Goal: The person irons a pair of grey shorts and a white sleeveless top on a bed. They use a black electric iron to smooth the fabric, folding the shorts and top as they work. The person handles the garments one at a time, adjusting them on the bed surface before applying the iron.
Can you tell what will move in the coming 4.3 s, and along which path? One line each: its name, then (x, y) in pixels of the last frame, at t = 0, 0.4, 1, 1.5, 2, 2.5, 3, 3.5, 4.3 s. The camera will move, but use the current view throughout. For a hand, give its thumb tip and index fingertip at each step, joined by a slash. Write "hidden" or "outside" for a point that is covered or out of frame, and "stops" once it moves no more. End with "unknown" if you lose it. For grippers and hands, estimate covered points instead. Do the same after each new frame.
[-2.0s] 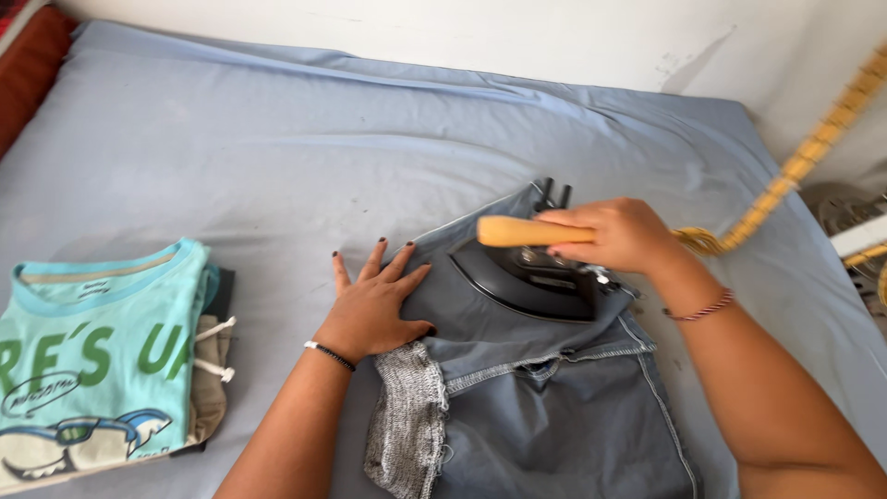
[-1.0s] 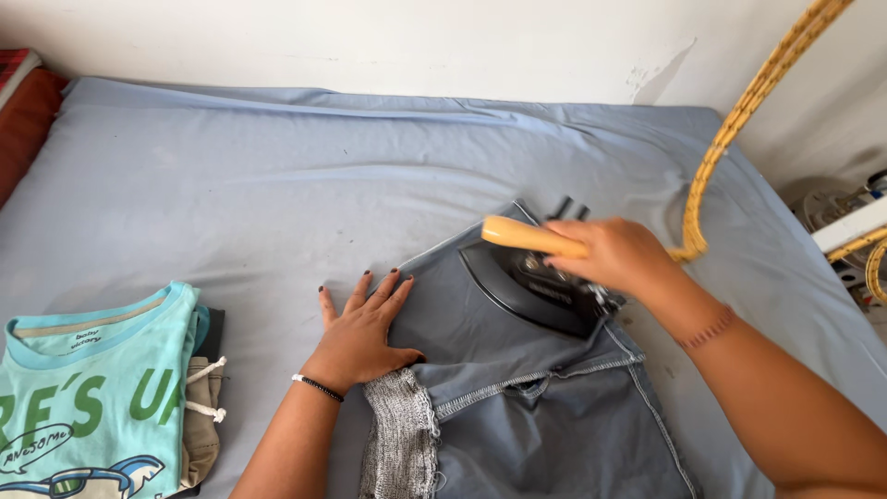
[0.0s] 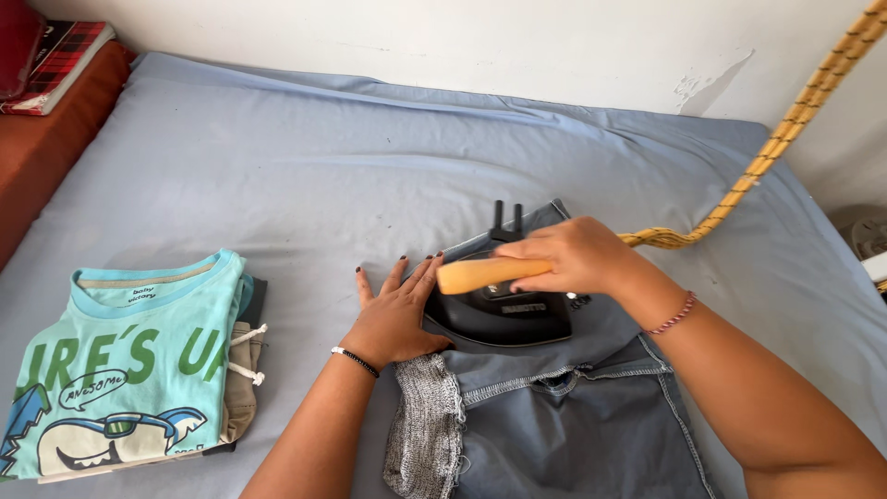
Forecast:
black iron with wooden handle: (502, 298) (520, 276) (520, 303) (537, 298) (704, 297) (774, 336) stops
grey shorts with yellow-green pocket lining: (543, 381) (543, 381) (543, 381) (543, 381) (543, 381) (521, 362) (509, 349) (531, 349) (531, 373)
left hand: (449, 351)/(438, 255) (453, 350)/(437, 251) (447, 350)/(432, 251) (445, 348)/(433, 254) (437, 319)/(427, 248) (366, 263)/(362, 262) (346, 324)/(323, 329) (414, 440)/(410, 421) (409, 465)/(425, 426)
right hand: (516, 290)/(499, 254) (543, 257)/(525, 229) (548, 289)/(524, 260) (562, 283)/(552, 260) (735, 286)/(750, 262) (620, 339)/(642, 326) (695, 369)/(712, 381) (733, 378)/(741, 378) (757, 419)/(769, 361)

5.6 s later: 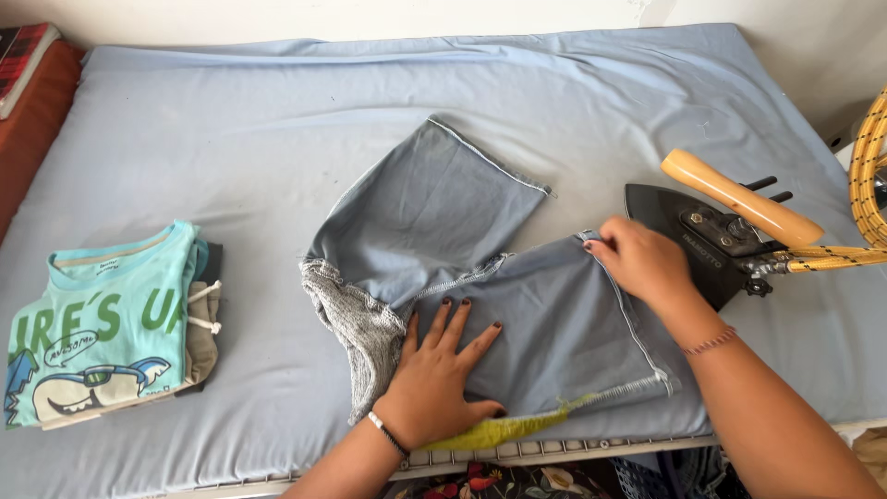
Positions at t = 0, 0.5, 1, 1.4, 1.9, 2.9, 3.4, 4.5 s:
black iron with wooden handle: (704, 233) (704, 233) (693, 225) (698, 238) (575, 331) (505, 365) (588, 297) (516, 366)
left hand: (498, 413)/(496, 325) (463, 428)/(477, 338) (424, 393)/(422, 381) (416, 382)/(401, 382) (416, 379)/(399, 381) (397, 360)/(400, 322) (396, 361)/(401, 332) (393, 362)/(400, 334)
right hand: (584, 241)/(602, 229) (541, 339)/(544, 276) (715, 211)/(739, 167) (737, 231)/(756, 214) (608, 312)/(605, 272) (539, 362)/(509, 322) (607, 284)/(611, 241) (547, 384)/(528, 330)

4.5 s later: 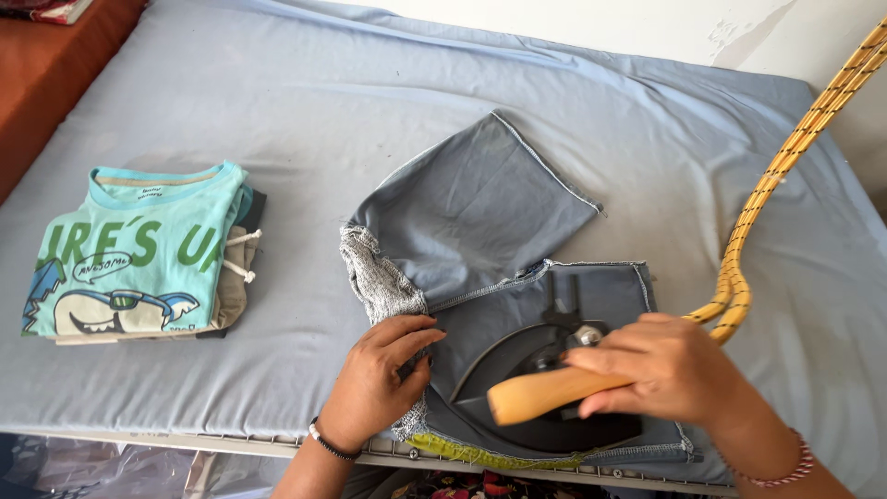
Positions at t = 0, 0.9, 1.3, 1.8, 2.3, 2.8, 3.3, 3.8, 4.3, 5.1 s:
black iron with wooden handle: (552, 391) (624, 308) (608, 323) (576, 342) (544, 377) (539, 371) (599, 335) (626, 317) (659, 278) (491, 184)
left hand: (425, 362)/(438, 335) (420, 360)/(436, 332) (421, 358)/(436, 332) (428, 356)/(443, 329) (430, 350)/(445, 325) (425, 348)/(444, 323) (413, 352)/(430, 330) (410, 362)/(427, 340) (417, 246)/(390, 181) (420, 268)/(397, 198)
right hand: (586, 418)/(575, 357) (649, 291)/(671, 262) (628, 307)/(646, 272) (602, 334)/(606, 295) (572, 373)/(567, 333) (567, 373)/(557, 323) (626, 331)/(630, 286) (658, 311)/(669, 268) (692, 250)/(710, 234) (500, 158)/(504, 124)

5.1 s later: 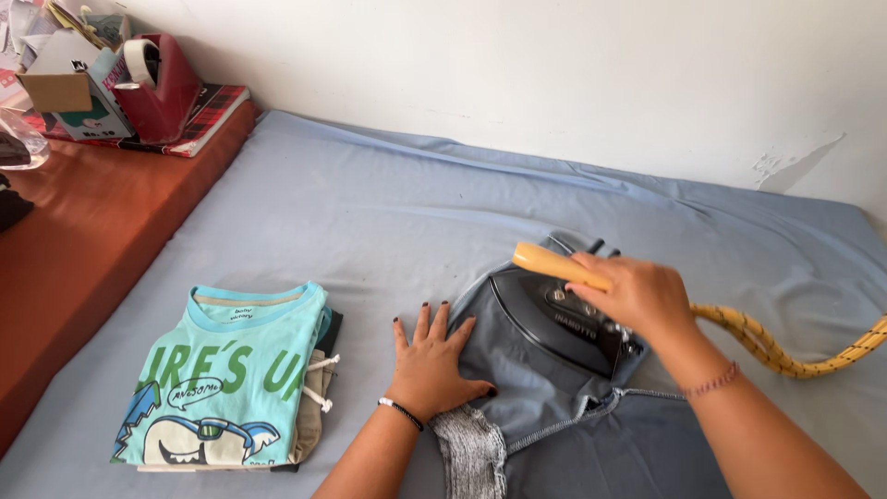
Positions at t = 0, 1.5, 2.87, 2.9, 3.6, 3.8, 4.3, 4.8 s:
black iron with wooden handle: (561, 308) (788, 391) (843, 434) stops
grey shorts with yellow-green pocket lining: (565, 419) (565, 419) (578, 459) (580, 459) (525, 375) (529, 368) (610, 438) (601, 445)
left hand: (490, 393)/(468, 316) (488, 399)/(468, 312) outside outside (454, 429)/(410, 396) (454, 429)/(412, 392) (472, 386)/(459, 327) (596, 394)/(592, 374)
right hand: (574, 288)/(578, 255) (817, 379)/(836, 344) outside/(826, 492) (855, 479)/(839, 464) (548, 255)/(566, 251) (573, 288)/(596, 271) (736, 451)/(765, 401) (630, 449)/(619, 432)

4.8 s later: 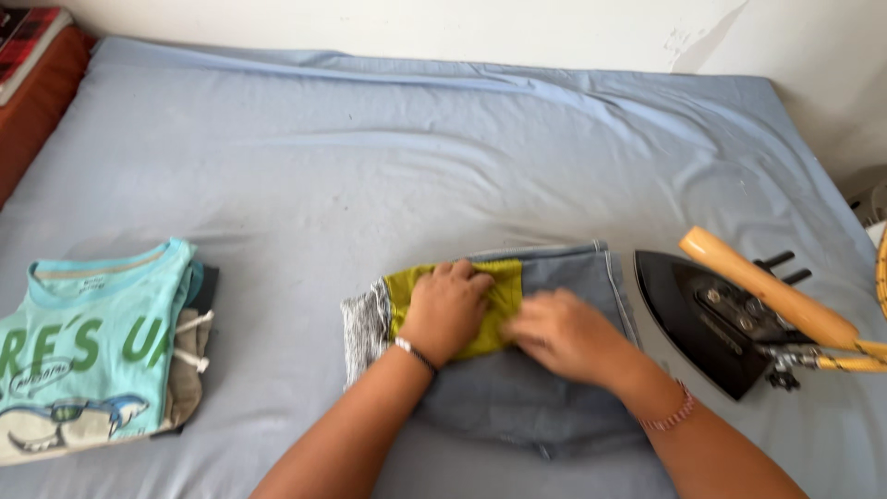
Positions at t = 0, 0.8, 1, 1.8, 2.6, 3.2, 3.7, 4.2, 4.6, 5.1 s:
black iron with wooden handle: (721, 308) (703, 285) (703, 263) (613, 301) (727, 289) (727, 289) (727, 289) (714, 298) (700, 282) (524, 330)
left hand: (491, 303)/(488, 284) (528, 347)/(516, 281) (527, 343)/(514, 280) (514, 342)/(502, 261) (494, 263)/(490, 253) (489, 253)/(492, 247) (487, 349)/(465, 278) (519, 385)/(521, 334) (474, 330)/(484, 284) (398, 271)/(398, 264)
right hand: (519, 347)/(508, 333) (736, 284)/(751, 242) (742, 266)/(758, 218) (646, 292)/(628, 256) (586, 254)/(588, 248) (539, 296)/(550, 241) (579, 297)/(576, 266) (744, 287)/(747, 257) (747, 274)/(751, 242) (550, 322)/(545, 270)

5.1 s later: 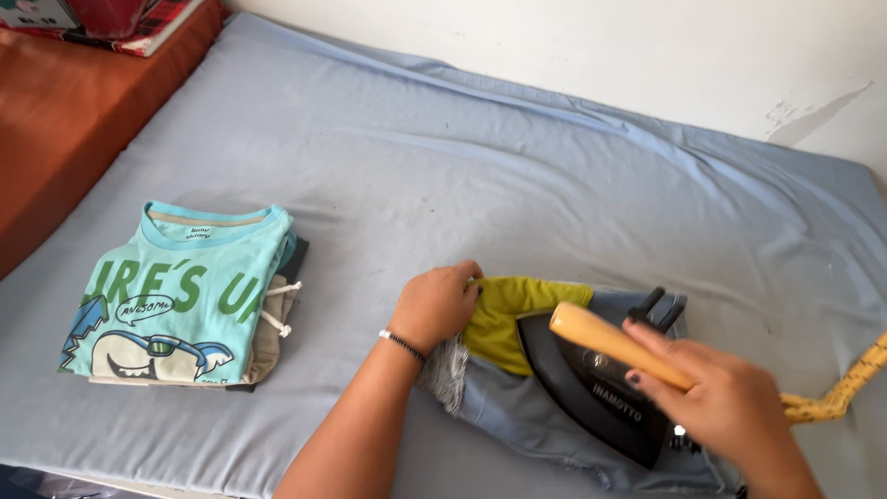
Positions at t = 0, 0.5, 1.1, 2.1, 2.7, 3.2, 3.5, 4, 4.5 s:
black iron with wooden handle: (603, 377) (570, 356) (679, 387) (675, 372) (728, 429) (700, 346) (592, 339) (596, 383) (605, 370)
left hand: (475, 288)/(475, 281) (467, 279)/(469, 272) (520, 357)/(526, 288) (513, 372)/(521, 284) (507, 370)/(519, 288) (515, 373)/(515, 278) (516, 376)/(520, 269) (526, 327)/(513, 264) (498, 334)/(518, 269)
right hand: (630, 374)/(635, 321) (595, 357)/(590, 305) (699, 386)/(716, 333) (697, 378)/(686, 326) (770, 432)/(786, 399) (759, 343)/(784, 317) (616, 332)/(636, 302) (636, 385)/(632, 343) (636, 369)/(645, 329)

